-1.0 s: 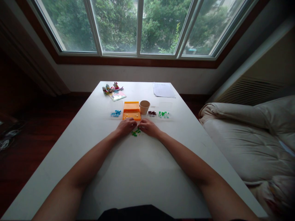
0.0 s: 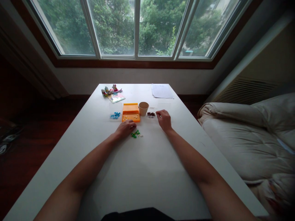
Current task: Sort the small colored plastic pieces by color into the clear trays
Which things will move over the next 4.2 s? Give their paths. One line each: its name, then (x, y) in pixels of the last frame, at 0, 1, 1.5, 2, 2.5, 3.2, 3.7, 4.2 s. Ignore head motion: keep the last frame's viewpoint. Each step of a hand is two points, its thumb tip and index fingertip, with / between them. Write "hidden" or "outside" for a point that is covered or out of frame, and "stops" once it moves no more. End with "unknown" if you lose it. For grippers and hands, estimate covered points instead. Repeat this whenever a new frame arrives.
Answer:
bunch of small green plastic pieces: (136, 134) (136, 134) (135, 134) (134, 132) (136, 128) stops
left hand: (135, 127)/(136, 128) (127, 118)/(128, 118) (132, 124)/(133, 125) (136, 130)/(135, 127) (135, 132)/(136, 128) (132, 126)/(133, 126) stops
right hand: (158, 114)/(156, 114) (141, 128)/(140, 128) (136, 139)/(139, 131) (139, 130)/(143, 127) (141, 130)/(143, 127) (147, 126)/(145, 126) stops

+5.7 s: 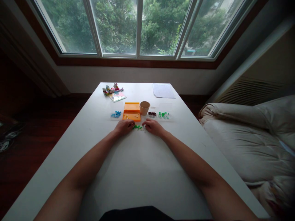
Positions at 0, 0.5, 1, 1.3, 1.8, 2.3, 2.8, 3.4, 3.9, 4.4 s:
left hand: (134, 125)/(134, 126) (141, 131)/(141, 131) (144, 132)/(145, 130) (144, 134)/(146, 133) (145, 136)/(146, 136) (142, 134)/(141, 135) (131, 128)/(131, 129) (130, 131)/(131, 131) (129, 129)/(129, 129) (130, 128)/(130, 130)
right hand: (147, 126)/(143, 126) (148, 127)/(146, 127) (149, 124)/(148, 124) (150, 124)/(149, 124) (150, 123)/(149, 123) (150, 123)/(149, 123) (147, 129)/(147, 129) (138, 134)/(139, 133) (137, 134)/(134, 133) (144, 127)/(141, 127)

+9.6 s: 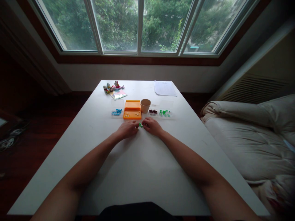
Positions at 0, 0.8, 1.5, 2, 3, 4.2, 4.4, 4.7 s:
left hand: (138, 130)/(137, 129) (133, 129)/(133, 128) (133, 127)/(135, 126) (132, 127)/(133, 127) (133, 124)/(134, 124) (134, 133)/(135, 131) stops
right hand: (144, 126)/(143, 125) (141, 127)/(139, 124) (143, 125)/(141, 125) (142, 127)/(140, 127) (139, 130)/(135, 129) (144, 125)/(141, 124) (146, 124)/(143, 125) (145, 124)/(143, 126)

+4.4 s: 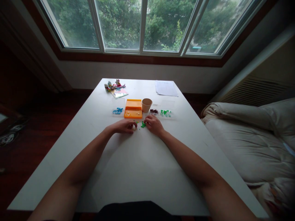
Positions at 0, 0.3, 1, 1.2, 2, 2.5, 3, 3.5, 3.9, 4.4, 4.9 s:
left hand: (133, 132)/(136, 129) (134, 131)/(137, 128) (135, 130)/(137, 127) (134, 130)/(137, 127) (135, 129)/(136, 126) (137, 128)/(137, 127) (134, 126)/(134, 125) (134, 124)/(136, 122) (134, 125)/(136, 125) stops
right hand: (147, 123)/(144, 124) (146, 123)/(144, 125) (145, 123)/(143, 124) (145, 124)/(142, 124) (142, 127)/(138, 126) (143, 125)/(142, 125) (140, 127)/(138, 122) (140, 127)/(138, 122) (141, 126)/(138, 125) (142, 125)/(140, 124) (144, 122)/(142, 123)

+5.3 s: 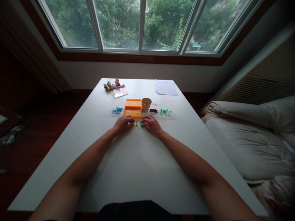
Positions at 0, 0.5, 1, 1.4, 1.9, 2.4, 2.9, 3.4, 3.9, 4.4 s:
left hand: (133, 123)/(134, 123) (133, 130)/(136, 124) (133, 127)/(134, 124) (135, 126)/(134, 124) (131, 121)/(131, 122) (130, 119)/(130, 118) (131, 121)/(131, 122) (131, 126)/(132, 125) (131, 125)/(133, 125) (132, 121)/(133, 121)
right hand: (142, 123)/(141, 123) (140, 128)/(138, 127) (140, 129)/(136, 126) (142, 123)/(139, 122) (147, 120)/(144, 120) (144, 122)/(142, 120) (145, 122)/(145, 121) (166, 110)/(165, 110) (172, 109)/(171, 110) (166, 110)/(165, 111)

